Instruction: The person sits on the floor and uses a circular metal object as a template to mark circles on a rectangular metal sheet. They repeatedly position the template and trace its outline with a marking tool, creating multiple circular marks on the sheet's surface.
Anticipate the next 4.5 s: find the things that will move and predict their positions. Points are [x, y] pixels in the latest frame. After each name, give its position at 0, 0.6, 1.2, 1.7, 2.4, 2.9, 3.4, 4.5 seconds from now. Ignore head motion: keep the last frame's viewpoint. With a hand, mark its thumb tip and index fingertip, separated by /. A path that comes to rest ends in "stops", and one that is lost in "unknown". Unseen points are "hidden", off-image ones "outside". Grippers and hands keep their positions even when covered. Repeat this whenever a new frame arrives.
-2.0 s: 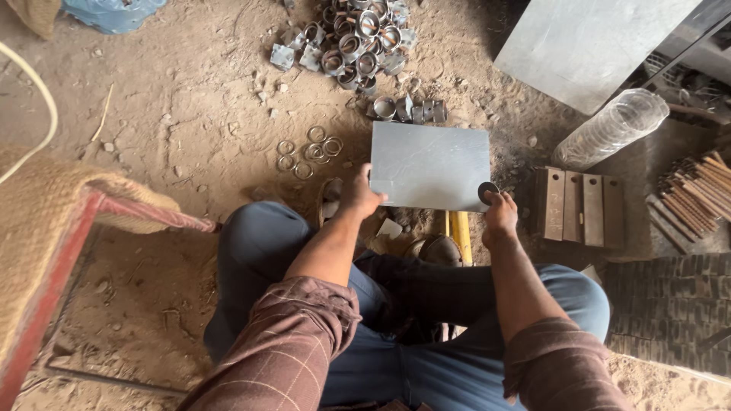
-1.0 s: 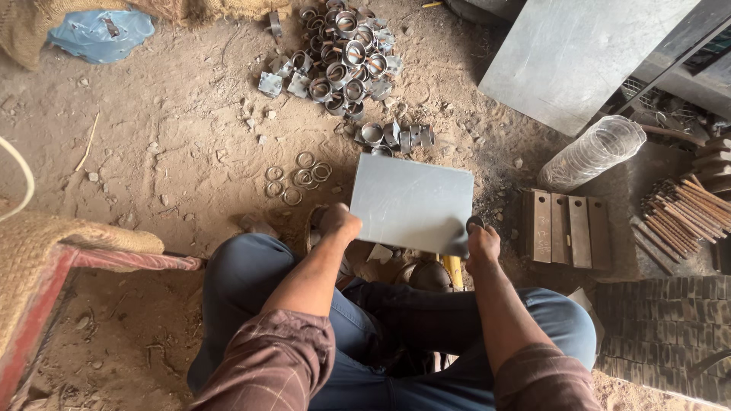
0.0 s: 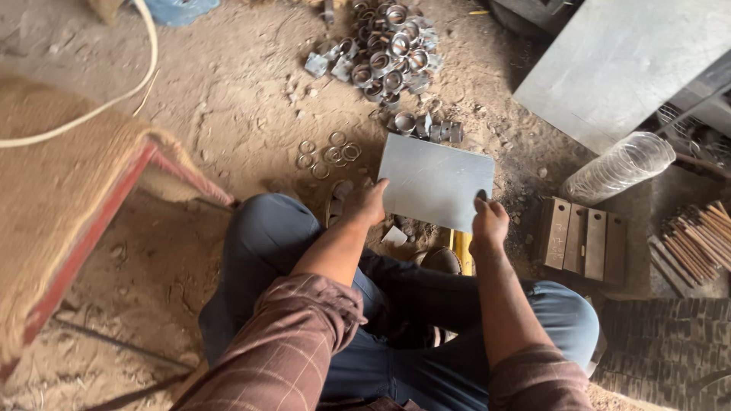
dark metal disc with center hole: [481, 199] [429, 207] [416, 212] [414, 209] [469, 228] [464, 219] [463, 225] [458, 226]
left hand: [375, 209]/[386, 179] [369, 212]/[378, 181] [372, 212]/[383, 189] [366, 209]/[384, 186] [378, 207]/[370, 200] [376, 207]/[370, 202] [374, 204]/[367, 202] [364, 206]/[362, 200]
right hand: [477, 204]/[478, 202] [427, 212]/[434, 207] [417, 217]/[425, 213] [415, 212]/[420, 210] [468, 215]/[474, 223] [464, 207]/[469, 215] [460, 212]/[462, 221] [454, 216]/[463, 221]

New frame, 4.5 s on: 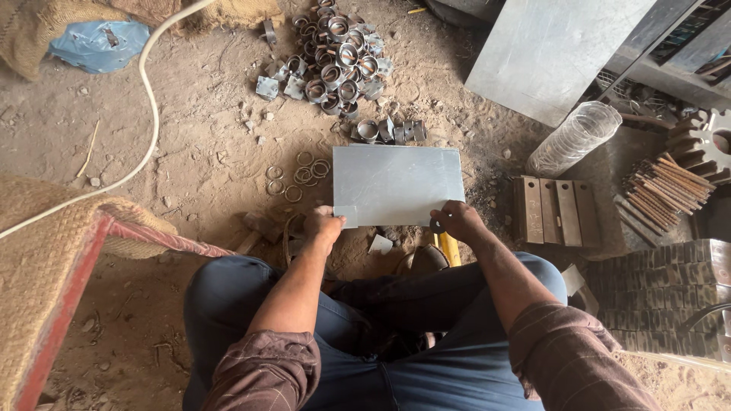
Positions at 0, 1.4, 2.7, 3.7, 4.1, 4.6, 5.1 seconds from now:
dark metal disc with center hole: [439, 223] [447, 215] [397, 226] [398, 223] stops
left hand: [343, 218]/[340, 213] [349, 236]/[349, 210] [342, 233]/[342, 222] [348, 238]/[348, 229] [348, 238]/[347, 232] [336, 234]/[341, 235] [331, 225]/[332, 226]
right hand: [433, 213]/[443, 217] [443, 209]/[455, 199] [394, 223]/[399, 221] [396, 220]/[401, 217] stops

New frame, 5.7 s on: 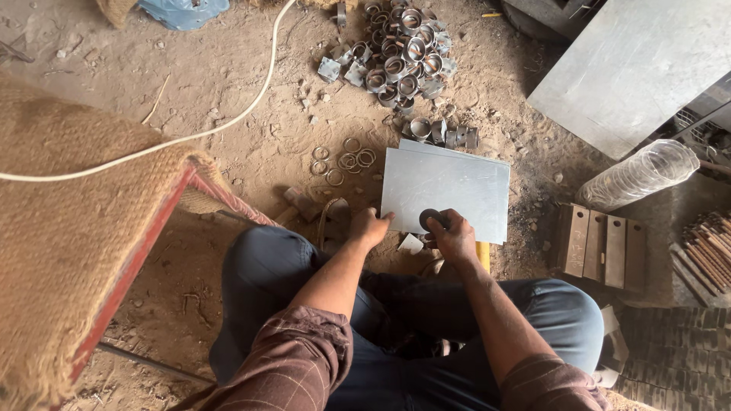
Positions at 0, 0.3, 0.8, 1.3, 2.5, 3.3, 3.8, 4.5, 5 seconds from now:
dark metal disc with center hole: [432, 220] [430, 219] [421, 215] [417, 209] [415, 217] [419, 209] [418, 209] [418, 205] [425, 207]
left hand: [394, 213]/[375, 212] [395, 216]/[389, 215] [396, 217]/[399, 214] stops
right hand: [430, 221]/[432, 221] [428, 219]/[431, 219] [419, 219]/[426, 205] [411, 212]/[417, 201] [411, 221]/[416, 207] [414, 210]/[420, 197] [413, 210]/[419, 194] [413, 206]/[419, 191] [424, 213]/[433, 194]

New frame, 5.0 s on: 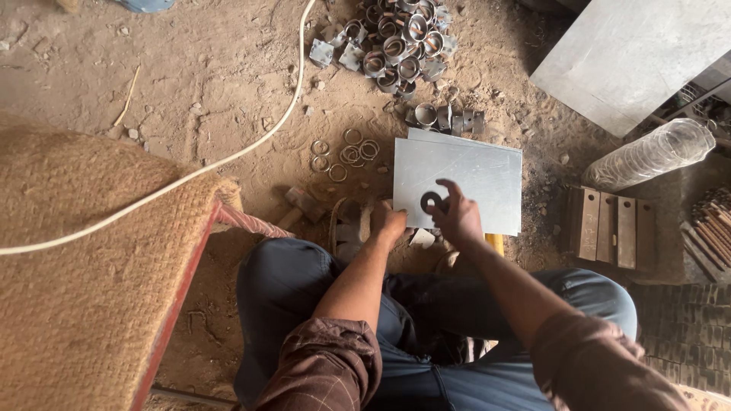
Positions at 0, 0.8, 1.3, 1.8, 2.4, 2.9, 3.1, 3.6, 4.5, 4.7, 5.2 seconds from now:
dark metal disc with center hole: [432, 202] [402, 193] [401, 195] [404, 196] [412, 197] [412, 198] [403, 196] [437, 199] [418, 216] [422, 204] [422, 212]
right hand: [431, 208]/[439, 188] [401, 195]/[404, 196] [398, 195]/[407, 198] [402, 197]/[408, 197] [411, 198]/[415, 198] [412, 201]/[413, 200] [398, 199]/[405, 198] [440, 204]/[446, 207] [416, 221]/[420, 203] [417, 209]/[423, 195] [418, 219]/[425, 203]

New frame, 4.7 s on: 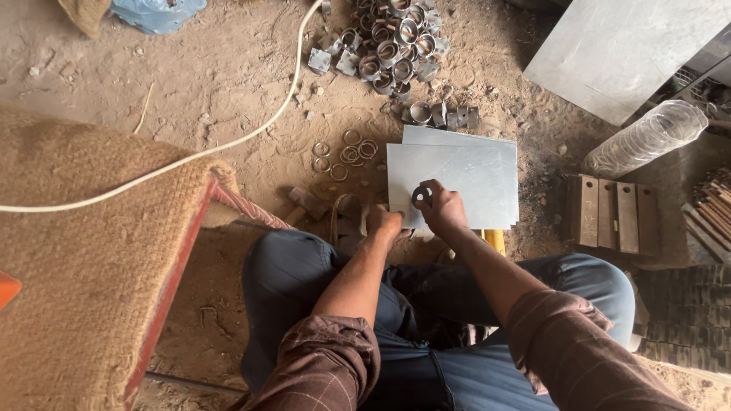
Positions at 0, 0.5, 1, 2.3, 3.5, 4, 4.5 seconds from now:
dark metal disc with center hole: [421, 196] [422, 204] [422, 200] hidden [444, 239] [447, 235] [470, 215]
small rectangular metal template: hidden hidden hidden [383, 218] [392, 227] [395, 240] [409, 247]
left hand: [402, 214]/[400, 209] [402, 214]/[403, 209] [401, 213]/[399, 212] [380, 218]/[375, 209] [399, 212]/[388, 218] [411, 221]/[405, 223] [422, 237]/[408, 242]
right hand: [417, 201]/[422, 188] [418, 210]/[425, 195] [418, 206]/[424, 194] [429, 257]/[430, 244] [449, 223]/[446, 227] [450, 222]/[445, 220] [468, 218]/[469, 209]

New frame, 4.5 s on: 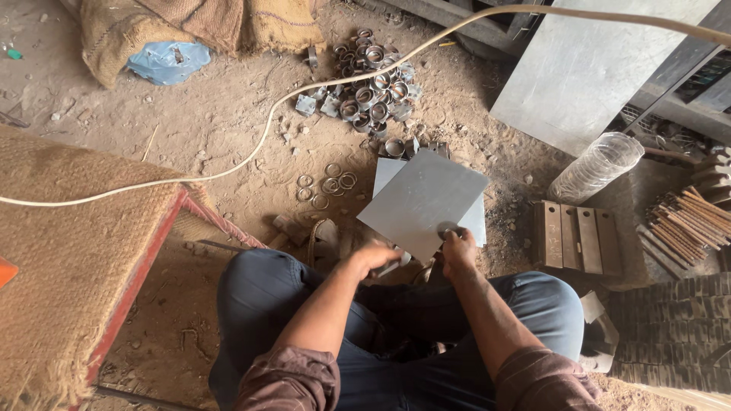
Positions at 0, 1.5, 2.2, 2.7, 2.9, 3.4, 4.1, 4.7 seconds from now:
rectangular metal sheet: [424, 207] [404, 195] [410, 194] stops
dark metal disc with center hole: [449, 231] [459, 210] [464, 213] [451, 225] [448, 228] [452, 229] [454, 227] [454, 223]
small rectangular metal template: [394, 263] [364, 235] [377, 231] stops
left hand: [405, 252]/[394, 258] [363, 233]/[361, 230] [372, 230]/[367, 226] [374, 229]/[369, 225] [374, 230]/[369, 227] [375, 233]/[370, 229] [368, 248]/[370, 231] [369, 248]/[368, 241]
right hand: [447, 232]/[449, 225] [464, 211]/[460, 203] [468, 217]/[470, 210] [455, 228]/[455, 223] [452, 229]/[454, 223] [455, 229]/[455, 226] [457, 226]/[457, 222] [459, 224]/[461, 220]

